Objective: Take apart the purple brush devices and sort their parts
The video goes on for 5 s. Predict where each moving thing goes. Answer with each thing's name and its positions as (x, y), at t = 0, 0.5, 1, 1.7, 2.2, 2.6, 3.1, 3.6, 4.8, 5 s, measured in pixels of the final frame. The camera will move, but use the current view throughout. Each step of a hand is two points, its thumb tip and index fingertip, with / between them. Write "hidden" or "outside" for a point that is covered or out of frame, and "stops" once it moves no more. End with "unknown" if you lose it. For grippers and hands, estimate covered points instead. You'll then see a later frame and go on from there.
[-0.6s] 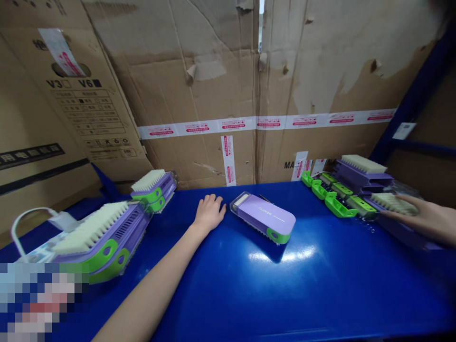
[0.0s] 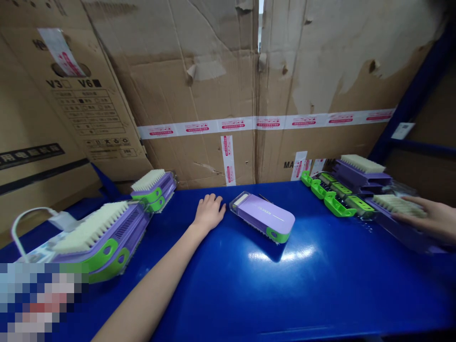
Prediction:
purple brush body with white bristles: (263, 216) (263, 216) (258, 193) (243, 191) (240, 193) (240, 194) (239, 202) (233, 200) stops
clear plastic cap: (238, 200) (238, 200) (247, 182) (267, 192) (262, 193) (263, 194) (262, 197) (261, 201) stops
small white roller: (241, 199) (241, 199) (249, 180) (266, 190) (261, 190) (261, 192) (256, 195) (250, 198) stops
thin dark screwdriver: hidden hidden hidden (277, 195) (285, 197) (294, 199) (294, 199) (294, 199) (288, 194) (285, 189)
green U-shaped end cap: (278, 235) (278, 235) (266, 207) hidden hidden hidden hidden hidden hidden hidden
left hand: (224, 204)/(221, 201) (223, 204)/(221, 201) (224, 200)/(220, 195) (239, 209)/(239, 193) (234, 204)/(235, 192) (235, 204)/(236, 194) (237, 211)/(236, 188) (233, 209)/(229, 188) (238, 208)/(232, 192) (240, 207)/(233, 189)
right hand: (388, 208)/(400, 200) (277, 219)/(275, 194) (256, 192)/(261, 185) (282, 199)/(277, 192) (269, 199)/(265, 179) (260, 205)/(258, 175) (260, 207)/(242, 189) (259, 209)/(257, 182) (290, 199)/(289, 193) (287, 192)/(282, 185)

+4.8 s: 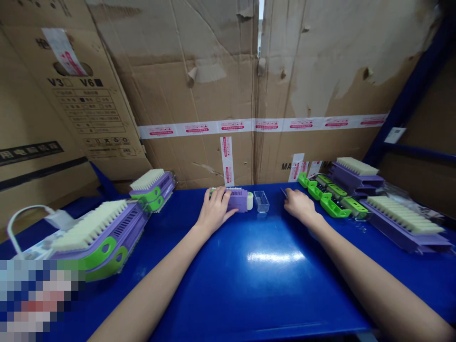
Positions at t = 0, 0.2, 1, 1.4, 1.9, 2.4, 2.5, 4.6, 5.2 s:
clear plastic cap: (261, 201) (261, 201) (261, 201) (261, 201) (261, 201) (261, 201) (261, 201) (261, 201) (250, 202)
small white roller: (250, 200) (250, 200) (251, 198) (250, 198) (247, 198) hidden hidden (257, 202) (277, 222)
thin dark screwdriver: (285, 195) (282, 190) (272, 192) (261, 195) (255, 199) (277, 191) (282, 195) (288, 199) (288, 199)
left hand: (236, 208)/(231, 192) (238, 207)/(231, 189) (250, 196)/(249, 189) (250, 194)/(249, 188) (247, 193)/(246, 188) (250, 191)/(244, 188) (251, 190)/(246, 186) (248, 188)/(240, 185) (229, 200)/(221, 190)
right hand: (287, 200)/(286, 194) (284, 192)/(280, 186) (272, 195)/(265, 194) (265, 199)/(262, 201) (261, 211)/(255, 206) (280, 195)/(277, 193) (286, 198)/(283, 195) (307, 237)/(290, 221) (249, 206)/(250, 205)

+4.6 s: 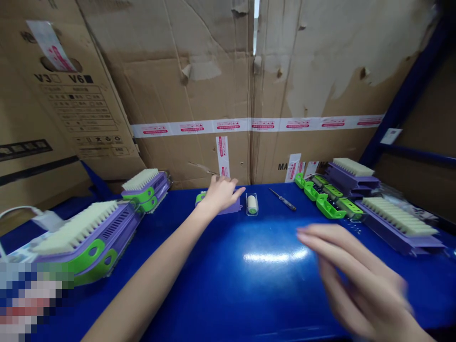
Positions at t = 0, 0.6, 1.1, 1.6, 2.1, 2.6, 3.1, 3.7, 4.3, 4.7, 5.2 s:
purple brush body with white bristles: (222, 202) (221, 201) (223, 201) (223, 200) (223, 200) (223, 200) (223, 200) (223, 200) (226, 200) (234, 203) (241, 208)
clear plastic cap: (252, 207) (245, 204) (297, 259) (341, 247) (375, 237) (365, 230) (363, 227) (363, 227) (377, 237) stops
small white roller: (252, 203) (272, 225) (299, 255) (339, 243) (373, 232) (366, 227) (364, 225) (363, 224) (375, 233) stops
green U-shaped end cap: (200, 198) hidden hidden hidden hidden hidden hidden hidden hidden hidden (225, 217)
left hand: (244, 189)/(236, 186) (224, 201)/(216, 191) (224, 201)/(217, 192) (224, 201)/(216, 192) (224, 201)/(216, 192) (224, 201)/(216, 192) (224, 201)/(216, 192) (224, 201)/(216, 192) (228, 203)/(219, 193) (234, 213)/(230, 201) (230, 219)/(224, 189)
right hand: (300, 242)/(283, 225) (245, 207)/(246, 206) (313, 281)/(299, 262) unknown

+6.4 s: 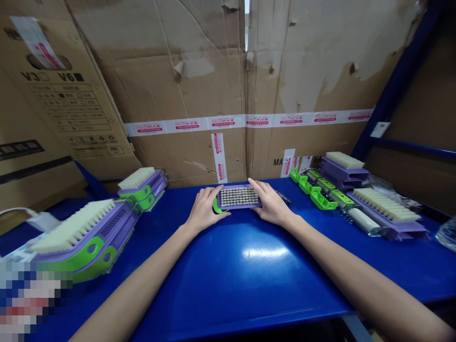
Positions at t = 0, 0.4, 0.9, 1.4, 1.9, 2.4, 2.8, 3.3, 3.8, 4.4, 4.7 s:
purple brush body with white bristles: (239, 198) (244, 194) (241, 195) (242, 191) (243, 190) stops
green U-shaped end cap: (217, 206) (210, 198) (212, 203) (206, 199) (201, 198) stops
flat green plastic plate: hidden hidden hidden hidden (228, 179) (250, 188) (249, 197) (248, 199) (251, 193) (248, 194) (249, 196)
metal coil spring: hidden hidden hidden (216, 191) (209, 185) (224, 195) (234, 200) (235, 203) stops
left hand: (229, 212)/(223, 186) (219, 204)/(216, 197) (221, 205)/(218, 198) (211, 191)/(210, 192) (201, 185)/(198, 185) (218, 197)/(216, 195) (230, 204)/(225, 195) (232, 205)/(228, 201) (228, 199)/(227, 196) (233, 210)/(234, 204) (233, 207)/(232, 202)
right hand: (253, 204)/(247, 177) (256, 206)/(254, 175) (252, 207)/(255, 175) (251, 204)/(257, 174) (249, 200)/(256, 176) (249, 192)/(247, 184) (246, 195)/(247, 188) (244, 195)/(245, 191) (246, 192)/(248, 182) (246, 194)/(248, 187) (247, 193)/(247, 187)

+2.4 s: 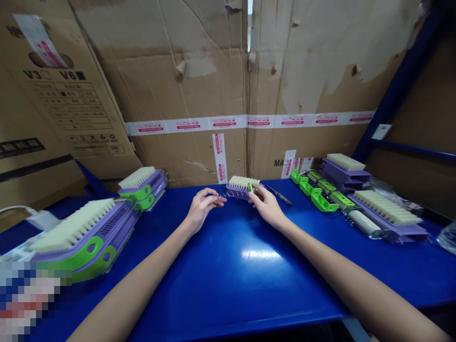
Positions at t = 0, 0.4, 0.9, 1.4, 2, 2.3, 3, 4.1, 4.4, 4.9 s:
flat green plastic plate: (251, 189) (250, 198) (249, 200) (252, 194) (249, 195) (250, 197) (263, 189) (370, 220) stops
metal coil spring: (225, 196) (234, 200) (236, 203) (237, 201) (240, 204) stops
left hand: (219, 197)/(217, 195) (231, 205)/(225, 196) (232, 205)/(229, 201) (229, 200)/(228, 197) (233, 210)/(234, 205) (234, 208)/(232, 203) (232, 211)/(228, 209) stops
right hand: (250, 193)/(248, 185) (247, 196)/(248, 188) (245, 195)/(246, 192) (247, 193)/(249, 182) (247, 194)/(249, 188) (248, 193)/(248, 188) (263, 193)/(261, 187) (361, 215)/(366, 218) (360, 213)/(364, 217) (334, 199)/(334, 200)

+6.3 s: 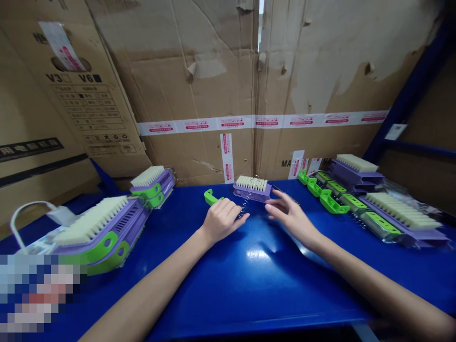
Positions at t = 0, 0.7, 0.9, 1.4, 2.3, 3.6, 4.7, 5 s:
green U-shaped end cap: (212, 199) (212, 199) (212, 199) (212, 199) (212, 199) (212, 199) (246, 205) (246, 208)
metal coil spring: (246, 202) (285, 193) hidden hidden hidden (359, 222) stops
left hand: (247, 214)/(240, 212) (250, 222)/(253, 209) (246, 215)/(248, 204) (245, 215)/(247, 203) (245, 215)/(247, 202) (244, 215)/(247, 203) (246, 218)/(250, 211) (241, 212)/(247, 204)
right hand: (266, 204)/(271, 188) (278, 189)/(285, 179) (311, 194)/(314, 186) (347, 197)/(352, 199) (343, 199)/(347, 202) (340, 192)/(335, 190) (248, 213)/(245, 208) (246, 216)/(246, 212)

